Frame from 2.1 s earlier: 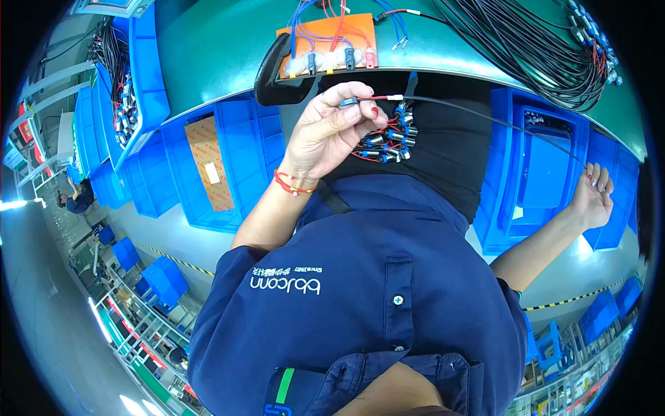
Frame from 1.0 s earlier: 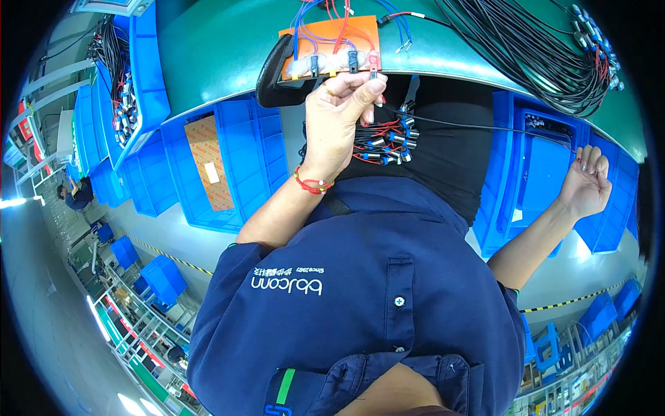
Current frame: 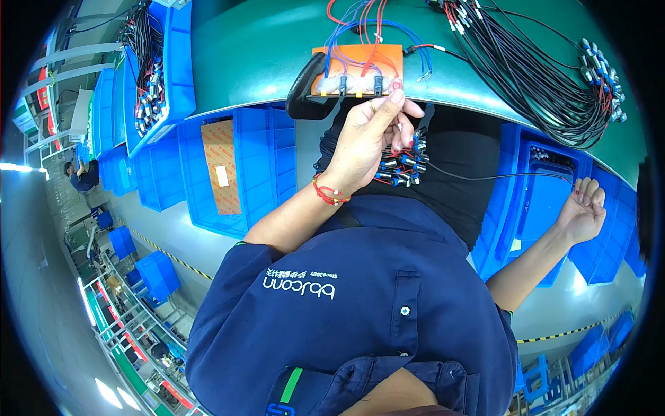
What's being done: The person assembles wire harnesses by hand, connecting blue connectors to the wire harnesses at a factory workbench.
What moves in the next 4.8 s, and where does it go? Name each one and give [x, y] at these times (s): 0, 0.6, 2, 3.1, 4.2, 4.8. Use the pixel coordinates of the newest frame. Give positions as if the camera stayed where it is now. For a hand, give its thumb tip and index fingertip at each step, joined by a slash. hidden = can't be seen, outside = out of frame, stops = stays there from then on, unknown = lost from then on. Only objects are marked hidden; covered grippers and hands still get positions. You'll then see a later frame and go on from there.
black wire harness with blue connector: [483, 178] [510, 129] hidden hidden hidden hidden
black wire harness with blue connector: hidden hidden hidden [427, 164] [478, 154] [472, 173]
left hand: [395, 91]/[418, 115] [423, 9]/[441, 16] [397, 147]/[396, 145] [404, 167]/[410, 161] [376, 127]/[392, 112] [395, 115]/[394, 117]
right hand: [596, 204]/[593, 205] [629, 200]/[628, 193] [497, 140]/[492, 129] [519, 182]/[518, 179] [600, 231]/[600, 222] [591, 198]/[586, 197]

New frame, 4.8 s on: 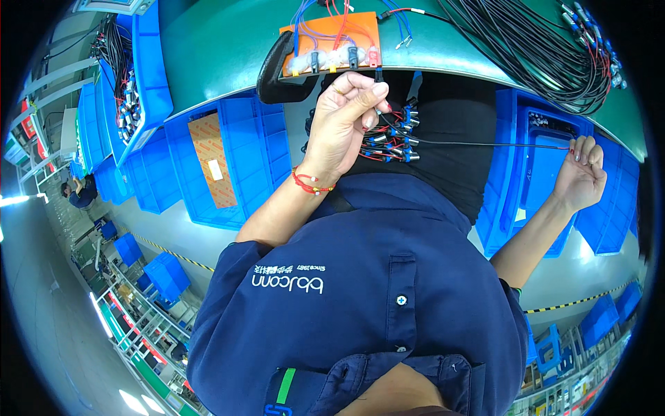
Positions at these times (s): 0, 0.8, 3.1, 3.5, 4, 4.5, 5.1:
black wire harness with blue connector: hidden hidden [373, 124] [429, 119] [471, 120] [469, 139] [467, 132]
left hand: [376, 87]/[375, 90] [373, 76]/[390, 77] [390, 132]/[395, 121] [403, 127]/[415, 117] [344, 113]/[355, 102] [352, 87]/[377, 88] [364, 72]/[394, 80]
right hand: [597, 167]/[592, 166] [592, 157]/[587, 158] [610, 84]/[599, 56] [532, 138]/[524, 129] [615, 187]/[611, 177] [599, 188]/[598, 181] [597, 172]/[596, 160]

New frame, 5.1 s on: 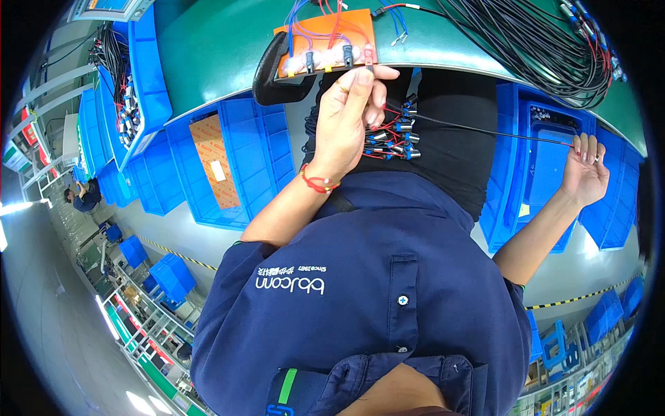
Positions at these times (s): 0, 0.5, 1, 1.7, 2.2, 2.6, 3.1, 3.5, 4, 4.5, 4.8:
black wire harness with blue connector: [468, 128] [473, 152] [480, 167] [523, 70] [515, 68] [509, 67] hidden hidden hidden hidden hidden
black wire harness with blue connector: hidden hidden hidden hidden hidden hidden [382, 133] [454, 95] [471, 108] [468, 118] [466, 117]
left hand: [361, 71]/[392, 77] [358, 58]/[397, 78] [381, 92]/[394, 122] [415, 34]/[433, 22] [369, 115]/[368, 101] [376, 117]/[371, 113] [411, 136]/[410, 128] [351, 103]/[365, 94] [354, 88]/[373, 72] [361, 77]/[388, 79] [362, 70]/[391, 78]
right hand: [600, 167]/[599, 155] [605, 169]/[603, 168] [614, 181]/[610, 181] unknown

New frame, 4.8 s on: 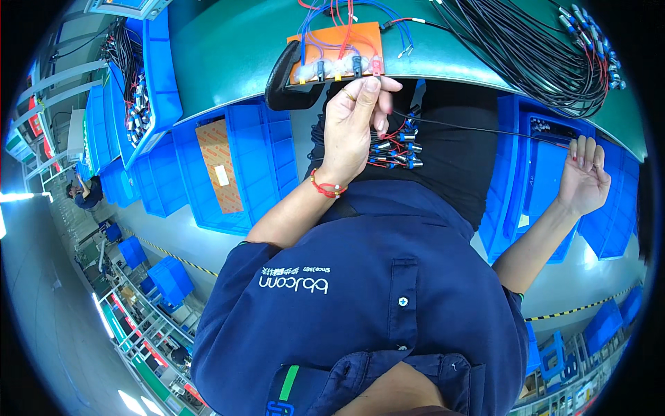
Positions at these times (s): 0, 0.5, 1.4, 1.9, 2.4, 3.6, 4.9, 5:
black wire harness with blue connector: [468, 128] [469, 150] [531, 62] hidden hidden hidden hidden hidden
black wire harness with blue connector: hidden hidden hidden hidden hidden [476, 119] [466, 138] [470, 152]
left hand: [371, 81]/[398, 89] [374, 72]/[406, 88] outside [385, 140]/[385, 131] [395, 130]/[390, 127] [357, 108]/[373, 92] [371, 91]/[386, 95] [370, 89]/[384, 92]

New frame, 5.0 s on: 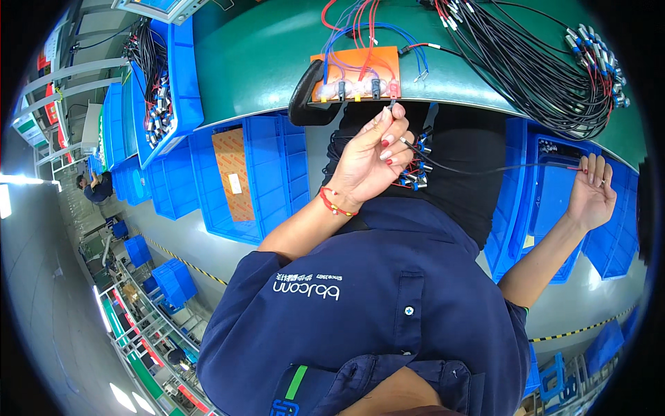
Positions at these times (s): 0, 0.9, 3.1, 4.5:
black wire harness with blue connector: [478, 173] [489, 163] hidden hidden
black wire harness with blue connector: hidden hidden [464, 140] [477, 163]
left hand: [387, 111]/[400, 114] [394, 100]/[413, 115] [391, 140]/[397, 134] [386, 110]/[407, 111]
right hand: [607, 188]/[605, 184] [612, 199]/[610, 198] [602, 183]/[594, 172] [597, 201]/[595, 196]

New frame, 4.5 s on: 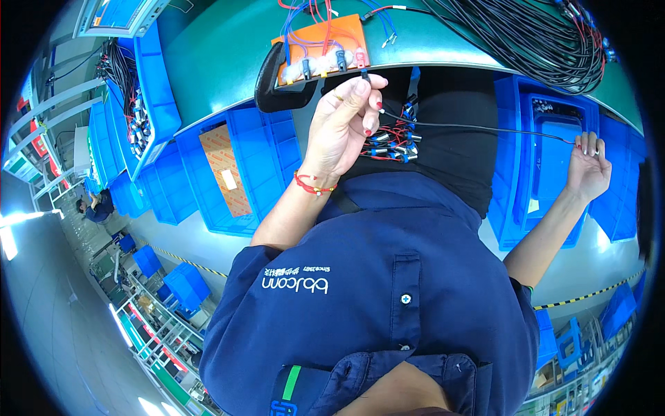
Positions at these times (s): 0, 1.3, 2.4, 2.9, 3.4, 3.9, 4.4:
black wire harness with blue connector: [468, 127] [474, 148] hidden hidden hidden hidden hidden
black wire harness with blue connector: hidden hidden hidden hidden hidden [368, 134] [449, 118]
left hand: [357, 82]/[381, 80] [360, 66]/[387, 86] [410, 36]/[415, 3] [369, 126]/[371, 118] [391, 125]/[381, 124] [389, 136]/[386, 134] [358, 124]/[366, 116]
right hand: [601, 161]/[598, 155] [606, 147]/[604, 149] unknown

